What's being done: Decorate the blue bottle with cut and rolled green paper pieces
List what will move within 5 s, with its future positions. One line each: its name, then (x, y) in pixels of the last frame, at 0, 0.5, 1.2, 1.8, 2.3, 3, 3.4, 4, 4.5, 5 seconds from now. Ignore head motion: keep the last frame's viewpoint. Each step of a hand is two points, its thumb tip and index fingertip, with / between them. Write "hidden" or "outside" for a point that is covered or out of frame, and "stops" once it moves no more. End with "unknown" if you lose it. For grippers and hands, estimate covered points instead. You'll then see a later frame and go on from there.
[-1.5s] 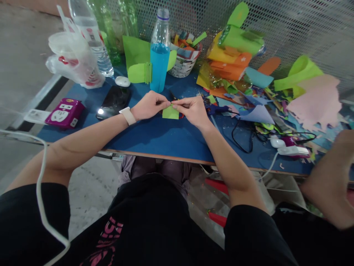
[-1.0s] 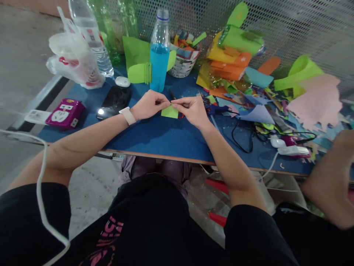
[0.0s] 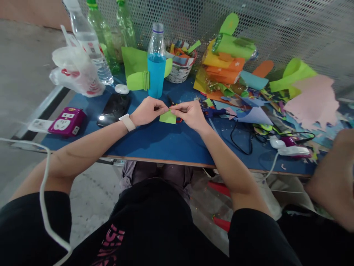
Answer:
small green paper piece: (168, 117) (169, 117) (169, 118) (169, 118) (171, 112) (190, 92) (195, 90) (190, 96) (173, 112) (172, 114)
red and yellow scissors: (171, 103) (171, 103) (171, 103) (171, 103) (171, 103) (171, 103) (181, 109) (180, 91) (178, 94) (178, 94)
left hand: (168, 109)/(165, 115) (169, 110)/(168, 113) (169, 111)/(169, 113) (170, 112)/(170, 112) (170, 101)/(169, 104) (165, 110)/(171, 105) (174, 120)/(180, 121) (178, 93)/(181, 91) (172, 104)/(167, 111) (173, 108)/(169, 114)
right hand: (168, 111)/(168, 110) (168, 110)/(168, 111) (168, 111)/(168, 110) (167, 113)/(169, 110) (172, 106)/(172, 106) (197, 89)/(193, 87) (203, 87)/(197, 84) (193, 91)/(192, 92) (171, 105)/(172, 108) (171, 107)/(172, 108)

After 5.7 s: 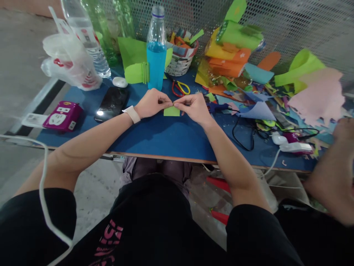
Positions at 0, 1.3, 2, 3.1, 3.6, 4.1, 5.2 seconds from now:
small green paper piece: (171, 111) (172, 111) (172, 113) (172, 109) (173, 108) (173, 104) (172, 103)

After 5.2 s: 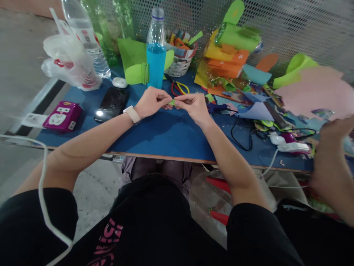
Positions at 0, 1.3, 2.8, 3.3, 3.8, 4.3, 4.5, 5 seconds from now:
blue hot glue gun: (213, 108) (213, 108) (206, 105) (209, 106) (211, 101) (215, 88) (208, 95) (201, 100)
left hand: (174, 100)/(173, 104) (173, 99)/(174, 101) (176, 110)/(177, 105) (177, 109)/(178, 105) (178, 105)/(175, 103) (174, 100)/(171, 97) stops
right hand: (172, 102)/(173, 100) (174, 99)/(174, 99) (200, 104)/(201, 102) (213, 112)/(209, 103) (211, 108)/(212, 99) (211, 92)/(200, 95) (206, 99)/(198, 100) (199, 107)/(197, 110)

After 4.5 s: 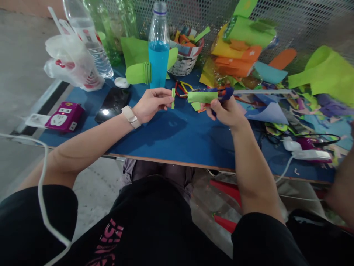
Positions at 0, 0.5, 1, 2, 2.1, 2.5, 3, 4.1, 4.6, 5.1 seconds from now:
small green paper piece: (173, 99) (173, 99) (174, 100) (175, 100) (175, 100) (175, 102) (176, 103) (177, 107) stops
blue hot glue gun: (212, 96) (205, 102) (204, 103) (202, 105) (202, 104) (203, 103) (205, 102) (209, 98) (209, 97) (212, 104)
left hand: (176, 99)/(172, 98) (175, 99)/(172, 98) (176, 101)/(173, 99) (178, 101)/(174, 100) (178, 101)/(175, 100) (180, 102)/(175, 101) (180, 104)/(176, 102) (180, 108)/(175, 104) (179, 110)/(177, 105) (184, 109)/(179, 106)
right hand: (210, 101)/(202, 101) (202, 109)/(202, 112) (198, 110)/(204, 116) (193, 111)/(203, 116) (193, 111)/(203, 115) (193, 110)/(203, 113) (196, 108)/(203, 112) (198, 105)/(208, 109) (199, 101)/(209, 111) unknown

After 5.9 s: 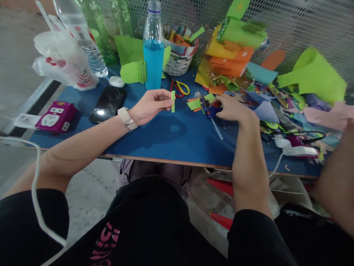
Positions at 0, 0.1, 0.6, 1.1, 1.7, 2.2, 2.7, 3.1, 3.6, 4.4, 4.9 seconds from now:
blue hot glue gun: (209, 109) (209, 108) (220, 110) stops
left hand: (179, 102)/(171, 102) (179, 102)/(170, 101) (180, 93)/(170, 98) (180, 100)/(173, 100) (179, 104)/(178, 100) (180, 103)/(179, 101) (180, 102)/(179, 101) (181, 102)/(180, 100) (180, 102)/(180, 101) (182, 102)/(179, 102) (178, 104)/(180, 102)
right hand: (214, 115)/(211, 108) (215, 115)/(211, 108) (166, 104)/(174, 99) (174, 97)/(177, 99) (176, 101)/(178, 102) (177, 100)/(178, 102) (177, 100)/(179, 100) (177, 100)/(180, 100) (177, 100)/(181, 102) (178, 99)/(181, 103) (180, 98)/(182, 103)

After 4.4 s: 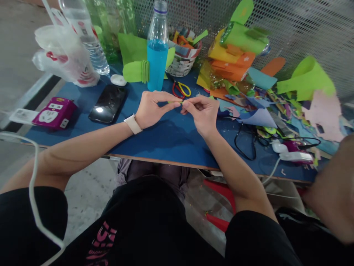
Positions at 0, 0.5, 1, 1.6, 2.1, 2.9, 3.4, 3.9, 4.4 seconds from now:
small green paper piece: (178, 103) (177, 103) (176, 102) (190, 96) (197, 87) (192, 92) (188, 96) (187, 98) (185, 98)
left hand: (184, 104)/(181, 104) (180, 105)/(182, 104) (181, 102)/(179, 103) (177, 94)/(174, 98) (184, 124)/(179, 129) (134, 144)/(118, 149) (131, 101)/(115, 86) (129, 101)/(116, 85) (129, 102)/(112, 85)
right hand: (181, 101)/(183, 105) (182, 100)/(184, 105) (183, 100)/(184, 106) (196, 100)/(197, 98) (205, 93)/(203, 92) (194, 96)/(197, 97) (193, 97)/(195, 99) (189, 99)/(192, 100) (188, 100)/(191, 101)

